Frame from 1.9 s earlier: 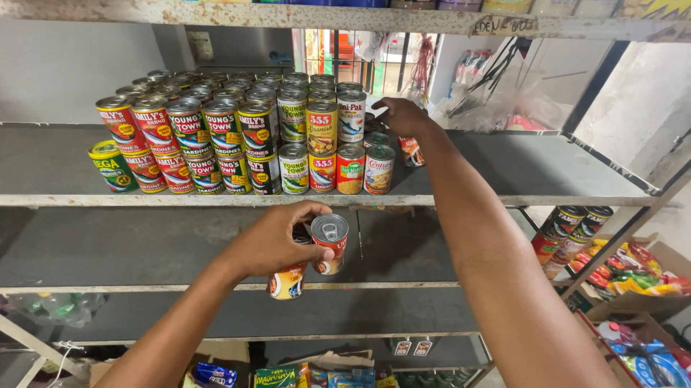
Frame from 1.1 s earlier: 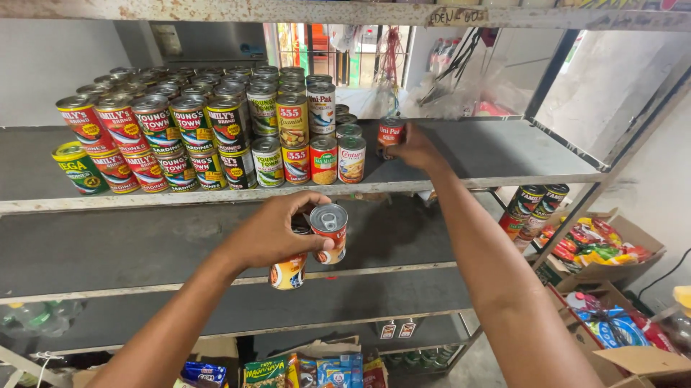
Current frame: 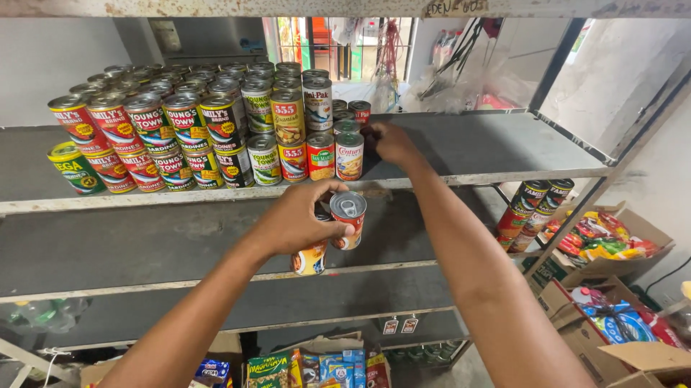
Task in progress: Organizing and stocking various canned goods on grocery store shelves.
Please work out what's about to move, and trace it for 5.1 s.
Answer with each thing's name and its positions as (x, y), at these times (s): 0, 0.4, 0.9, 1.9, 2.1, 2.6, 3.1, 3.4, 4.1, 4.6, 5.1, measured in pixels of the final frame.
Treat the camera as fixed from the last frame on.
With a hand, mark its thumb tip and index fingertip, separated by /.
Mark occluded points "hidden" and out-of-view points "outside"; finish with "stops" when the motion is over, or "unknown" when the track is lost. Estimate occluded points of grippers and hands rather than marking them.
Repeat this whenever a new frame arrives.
red Uni-Pak squid can: (348, 220) (360, 181) (374, 143) (387, 133) hidden hidden hidden hidden (364, 117) (364, 117) hidden
red Uni-Pak squid can: (310, 253) (335, 218) (341, 200) (365, 163) (374, 149) (370, 149) (370, 144) (369, 147) (368, 140) stops
left hand: (349, 235)/(346, 196) (367, 191)/(355, 157) (364, 165)/(352, 136) (397, 125)/(379, 117) (404, 109)/(387, 105) (398, 115)/(380, 119) (373, 130)/(370, 127) (375, 127)/(367, 118) (354, 127)/(350, 124) (344, 127)/(344, 125) (202, 205)/(212, 203)
right hand: (368, 141)/(365, 134) (376, 206)/(359, 179) (370, 151)/(370, 138) (382, 149)/(382, 130) (390, 154)/(382, 131) (370, 168)/(372, 144) (369, 162)/(380, 148) (371, 160)/(381, 150) (372, 158)/(380, 152) (377, 156)/(385, 147) (379, 145)/(385, 142)

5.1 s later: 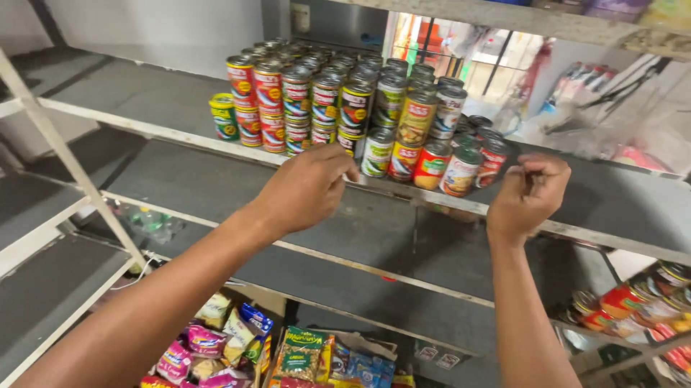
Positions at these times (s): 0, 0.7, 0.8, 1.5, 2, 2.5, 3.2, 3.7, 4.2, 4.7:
red Uni-Pak squid can: hidden outside outside outside outside outside outside (48, 58) (382, 104) (541, 162)
red Uni-Pak squid can: hidden hidden hidden outside outside outside outside outside (281, 80) (512, 151)
left hand: (341, 177)/(350, 178) outside outside outside outside outside outside (26, 76)/outside (345, 114)/(339, 56) (508, 167)/(506, 119)
right hand: (515, 168)/(525, 166) outside outside outside outside outside outside (50, 77)/(74, 15) (361, 119)/(405, 65) (525, 176)/(573, 133)

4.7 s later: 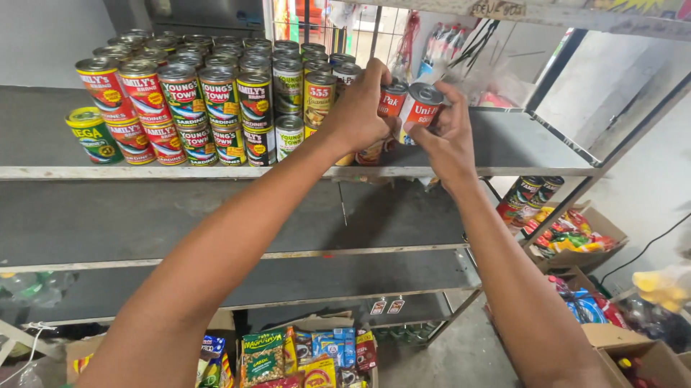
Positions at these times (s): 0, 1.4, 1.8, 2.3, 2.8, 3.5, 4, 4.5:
red Uni-Pak squid can: (418, 113) (395, 143) stops
red Uni-Pak squid can: (391, 108) (385, 108) (399, 100) (420, 93) (396, 76) (382, 70) stops
left hand: (394, 123)/(382, 80) (388, 126)/(373, 84) (406, 113)/(385, 75) (393, 144)/(384, 108) (386, 166)/(383, 136) stops
right hand: (409, 128)/(436, 84) (389, 158)/(412, 120) (397, 130)/(411, 101) (410, 114)/(431, 92) (388, 95)/(411, 50) (375, 89)/(389, 53) (375, 88)/(388, 52) (373, 74)/(404, 71)

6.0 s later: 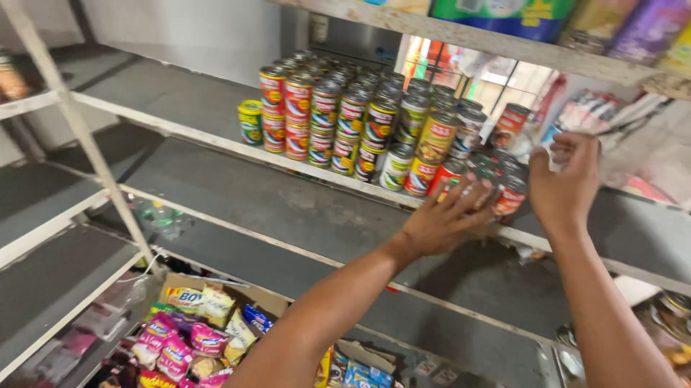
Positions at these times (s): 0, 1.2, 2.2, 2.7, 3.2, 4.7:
red Uni-Pak squid can: hidden hidden outside outside outside (218, 80)
red Uni-Pak squid can: hidden outside hidden hidden outside (202, 137)
left hand: (471, 231)/(488, 206) outside outside outside outside (262, 135)/(254, 100)
right hand: (535, 152)/(555, 143) outside outside outside outside (257, 90)/(279, 57)

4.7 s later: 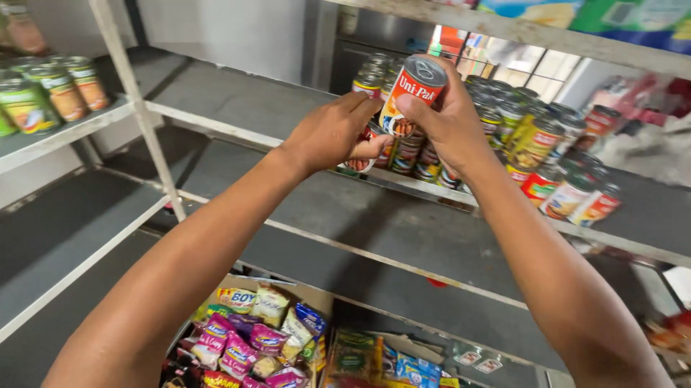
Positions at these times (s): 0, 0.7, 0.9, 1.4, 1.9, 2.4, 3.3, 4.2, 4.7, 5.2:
red Uni-Pak squid can: (411, 97) (682, 164) (683, 173) (643, 173) (645, 171) (644, 164) (608, 165) (602, 165) stops
red Uni-Pak squid can: (363, 151) (581, 179) (607, 178) (623, 163) (620, 157) (613, 162) (574, 155) stops
left hand: (388, 143)/(377, 106) (596, 174)/(578, 144) (615, 175)/(597, 144) (633, 151)/(607, 127) (629, 142)/(601, 120) (631, 148)/(605, 124) (559, 155)/(571, 119) (538, 145)/(556, 112) (541, 137)/(546, 111) (526, 220)/(524, 209)
right hand: (401, 99)/(413, 63) (669, 154)/(678, 134) (664, 164)/(675, 144) (627, 167)/(638, 146) (623, 173)/(643, 147) (621, 164)/(643, 139) (595, 168)/(614, 137) (591, 174)/(609, 138) (625, 146)/(636, 125) (615, 129)/(639, 111)

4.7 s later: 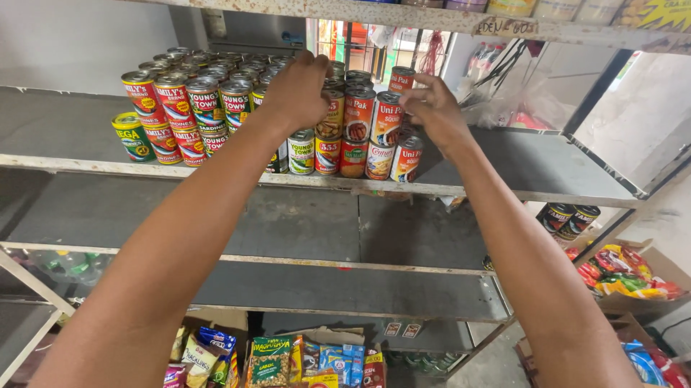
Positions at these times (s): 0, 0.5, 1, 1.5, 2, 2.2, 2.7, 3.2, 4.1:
red Uni-Pak squid can: (401, 84) (401, 84) (404, 82) (419, 111) (414, 118) (415, 118) (419, 120) (415, 119) (463, 161)
left hand: (326, 103)/(325, 78) (341, 186)/(337, 176) (341, 188)/(336, 178) (340, 183)/(335, 177) (339, 182)/(333, 176) (340, 182)/(333, 176) (389, 120)/(396, 88) (377, 117)/(388, 90) (454, 152)/(451, 133)
right hand: (403, 99)/(415, 78) (415, 86)/(434, 66) (397, 86)/(408, 64) (411, 109)/(422, 87) (399, 137)/(414, 110) (399, 140)/(415, 112) (406, 141)/(419, 113) (403, 146)/(416, 116) (458, 157)/(475, 131)

